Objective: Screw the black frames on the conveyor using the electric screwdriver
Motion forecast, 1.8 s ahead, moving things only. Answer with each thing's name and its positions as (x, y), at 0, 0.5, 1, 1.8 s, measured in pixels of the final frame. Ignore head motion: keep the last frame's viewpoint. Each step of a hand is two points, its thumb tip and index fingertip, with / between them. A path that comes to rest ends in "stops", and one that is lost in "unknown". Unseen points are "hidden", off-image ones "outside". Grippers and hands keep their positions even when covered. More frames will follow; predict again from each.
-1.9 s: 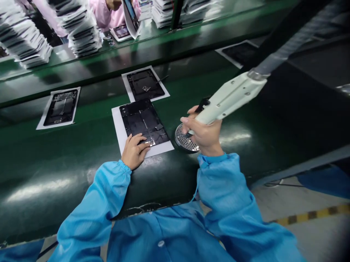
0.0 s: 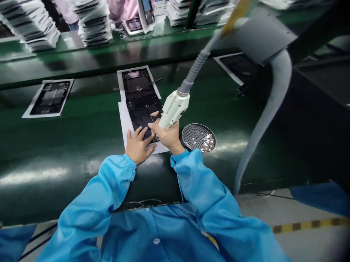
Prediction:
white electric screwdriver: (173, 111) (170, 117) (174, 112) (178, 114)
right hand: (149, 123)/(152, 116) (147, 129)/(151, 124) (149, 124)/(155, 117) (152, 126)/(157, 120)

